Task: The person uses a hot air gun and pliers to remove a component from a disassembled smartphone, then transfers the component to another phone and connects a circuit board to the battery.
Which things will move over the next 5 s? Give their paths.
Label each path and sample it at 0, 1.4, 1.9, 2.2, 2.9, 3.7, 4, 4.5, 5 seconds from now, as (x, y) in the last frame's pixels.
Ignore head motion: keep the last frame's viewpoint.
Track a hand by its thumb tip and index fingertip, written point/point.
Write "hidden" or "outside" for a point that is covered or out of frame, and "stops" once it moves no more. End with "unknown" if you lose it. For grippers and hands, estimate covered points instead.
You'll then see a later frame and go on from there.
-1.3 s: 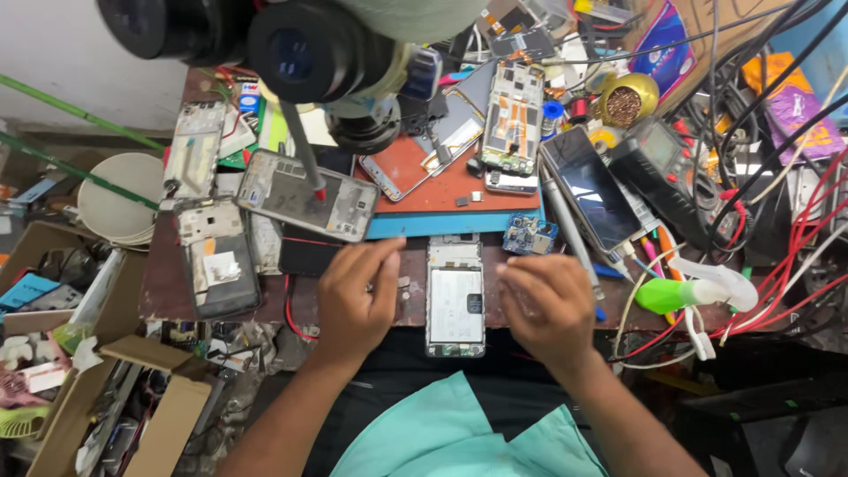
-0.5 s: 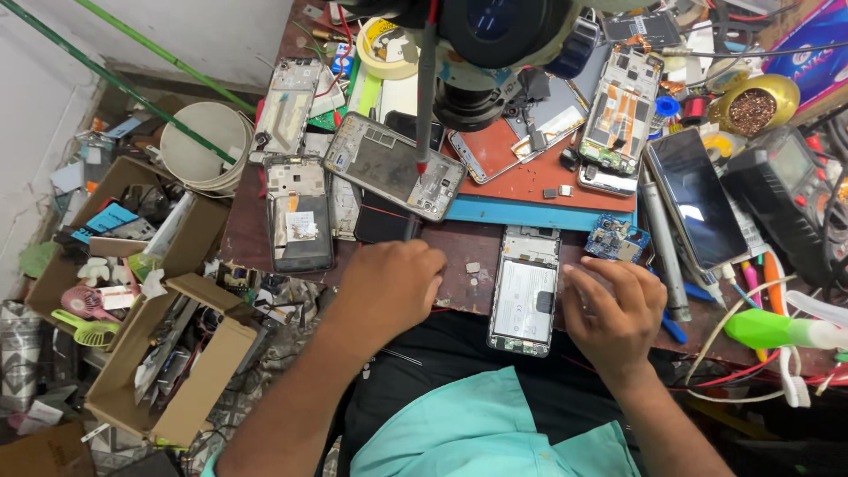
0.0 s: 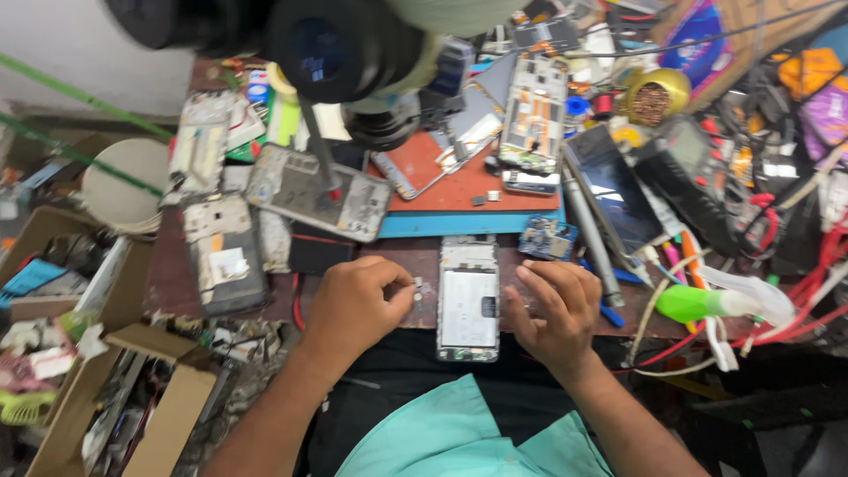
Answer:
left hand: (411, 288)/(405, 284) (491, 292)/(484, 282) (482, 296)/(477, 289) (476, 298)/(477, 286) (471, 299)/(471, 290) (493, 296)/(486, 278) (494, 298)/(484, 280) stops
right hand: (507, 286)/(522, 269) (499, 298)/(508, 292) (491, 295)/(501, 278) (499, 291)/(503, 278) (486, 299)/(499, 283) (496, 291)/(512, 279) (496, 289)/(512, 280) (497, 289)/(513, 280) (495, 289)/(509, 288)

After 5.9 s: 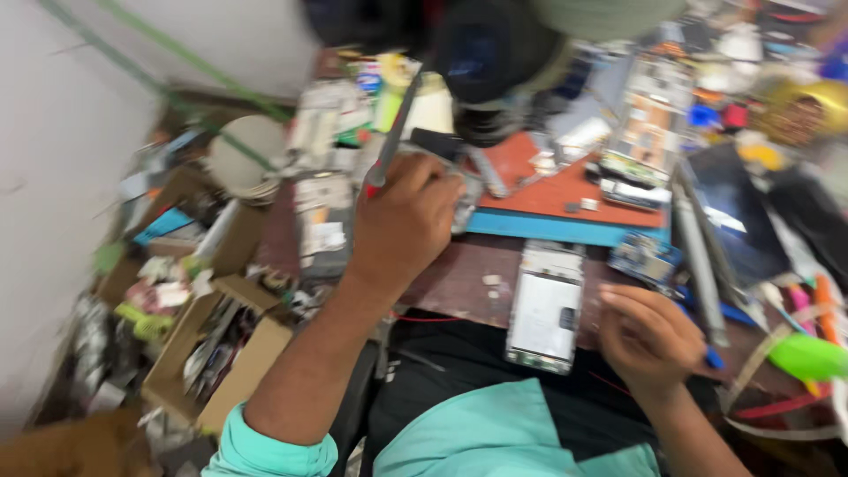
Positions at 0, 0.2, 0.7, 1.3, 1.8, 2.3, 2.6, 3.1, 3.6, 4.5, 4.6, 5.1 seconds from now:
dark phone frame with white label: (325, 225) (325, 225) (304, 238) (541, 198) (564, 230) (576, 235) (608, 244) (592, 252) (609, 239) (594, 204) (588, 203) (580, 201)
gray pen-shaped electric screwdriver: (697, 261) (697, 261) (697, 261) (717, 262) (843, 249) (731, 343) (664, 346) (652, 346) (672, 334) (759, 293) (768, 277) (756, 289)
left hand: (456, 195)/(452, 186) (367, 212)/(332, 184) (334, 269)/(269, 198) (553, 212)/(541, 172) (560, 220)/(538, 153) (588, 253)/(584, 227) (623, 292)/(619, 241) (551, 226)/(550, 224) (147, 208)/(153, 229) (579, 227)/(601, 204) (559, 209)/(598, 201) (542, 202)/(595, 208)
right hand: (607, 300)/(609, 293) (609, 295)/(613, 291) (757, 286)/(774, 273) (711, 294)/(746, 247) outside (708, 285)/(741, 242) (617, 303)/(617, 293) (613, 299)/(618, 294) (637, 289)/(629, 272) (812, 234)/(801, 234) (787, 258)/(817, 221) (755, 280)/outside

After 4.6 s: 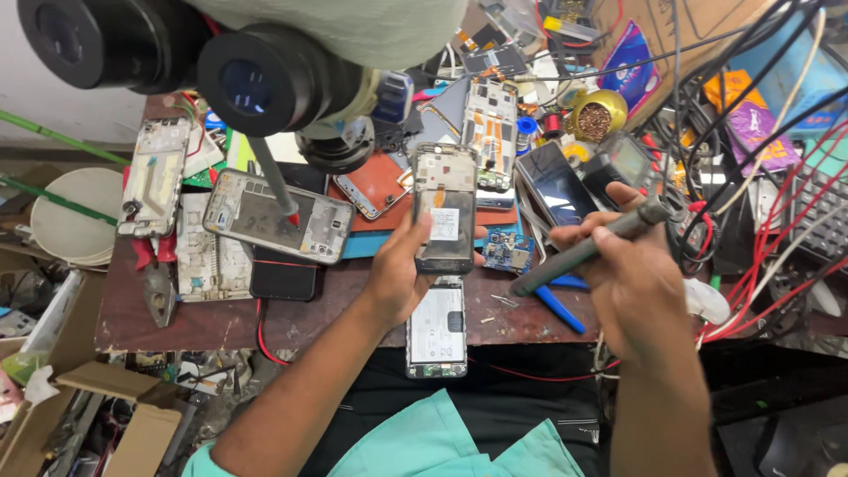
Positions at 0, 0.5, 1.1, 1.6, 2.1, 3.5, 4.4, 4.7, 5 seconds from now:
gray pen-shaped electric screwdriver: (591, 246) (581, 258) (562, 268) (542, 278) (565, 263) (543, 267) (561, 273) (548, 267) (562, 262)
left hand: (425, 219)/(458, 206) (412, 215)/(459, 213) (415, 213)/(460, 213) (419, 215)/(448, 206) (460, 254)/(449, 199) (455, 238)/(473, 230) (450, 237)/(466, 229) (451, 235)/(468, 229) (462, 245)/(472, 235)
right hand: (599, 228)/(612, 195) (579, 251)/(641, 238) (553, 263)/(612, 250) (523, 281)/(572, 265) (553, 261)/(607, 243) (526, 266)/(571, 240) (555, 272)/(611, 254) (546, 262)/(594, 249) (562, 258)/(615, 247)

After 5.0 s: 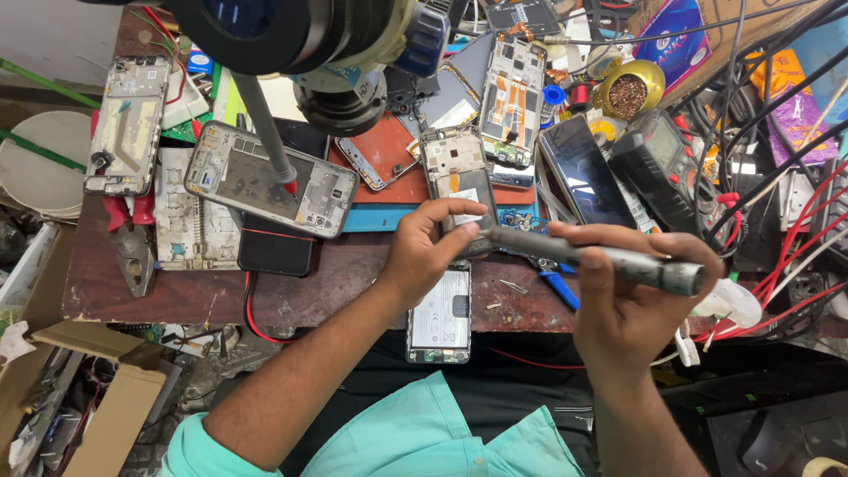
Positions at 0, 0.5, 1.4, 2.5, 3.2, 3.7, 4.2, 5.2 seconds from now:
gray pen-shaped electric screwdriver: (592, 257) (579, 264) (544, 277) (590, 270) (522, 295) (526, 296) (548, 282) (624, 261)
left hand: (474, 226)/(485, 216) (470, 211)/(475, 216) (469, 210)/(474, 218) (474, 217)/(481, 224) (466, 210)/(474, 220) (466, 209)/(475, 220) (468, 211)/(477, 220) (462, 212)/(468, 226)
right hand: (593, 252)/(654, 244) (581, 257)/(639, 248) (524, 277)/(579, 262) (596, 263)/(653, 257) (497, 305)/(548, 288) (499, 309)/(551, 289) (532, 286)/(592, 266) (628, 248)/(694, 238)

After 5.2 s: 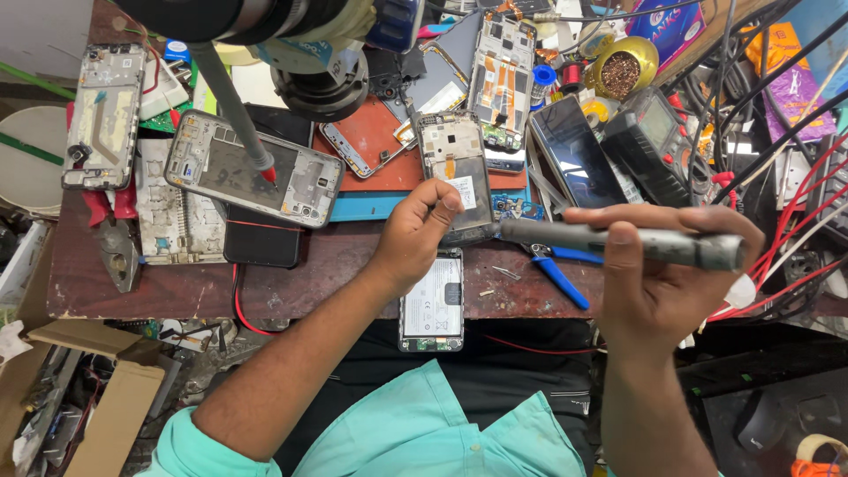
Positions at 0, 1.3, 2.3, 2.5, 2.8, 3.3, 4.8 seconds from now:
gray pen-shaped electric screwdriver: (616, 241) (556, 261) (607, 243) (612, 238) (624, 244) (600, 245) (578, 247)
left hand: (453, 197)/(460, 212) (449, 192)/(459, 207) (470, 212)/(475, 216) (465, 209)/(471, 216) (449, 200)/(454, 216) (449, 198)/(454, 216) (444, 192)/(453, 216)
right hand: (620, 227)/(686, 216) (526, 267)/(581, 243) (619, 230)/(679, 224) (622, 228)/(681, 223) (623, 228)/(691, 218) (590, 230)/(654, 218) (557, 237)/(618, 215)

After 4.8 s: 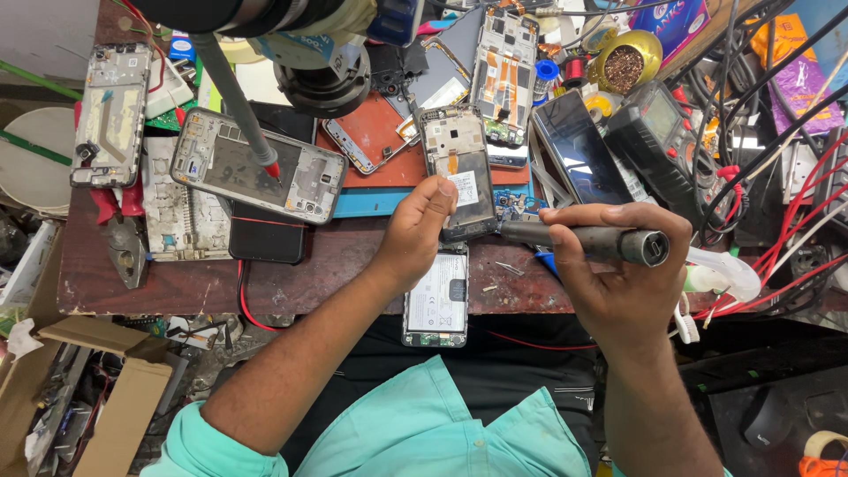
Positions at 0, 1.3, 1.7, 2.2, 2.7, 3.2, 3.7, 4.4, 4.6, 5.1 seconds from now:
dark phone frame with white label: (458, 172) (462, 176) (463, 178) (459, 177) (465, 181) (465, 180) (460, 181) (462, 194) (469, 196) (477, 202)
gray pen-shaped electric screwdriver: (580, 240) (593, 230) (611, 233) (562, 234) (645, 239) (617, 242) (660, 260) (608, 253) (625, 258) (617, 261)
left hand: (446, 188)/(455, 212) (467, 204)/(467, 209) (474, 209)/(474, 211) (464, 202)/(465, 209) (475, 211)/(475, 215) (474, 214)/(473, 217) (463, 216)/(461, 219) (461, 229)/(456, 230) (471, 234)/(466, 233) (477, 243)/(473, 241)
right hand: (559, 230)/(620, 208) (598, 215)/(652, 209) (626, 219)/(682, 216) (546, 225)/(584, 202) (653, 223)/(718, 220) (625, 234)/(687, 234) (665, 225)/(714, 223) (665, 246)/(675, 237) (689, 263)/(702, 243) (672, 271)/(694, 247)

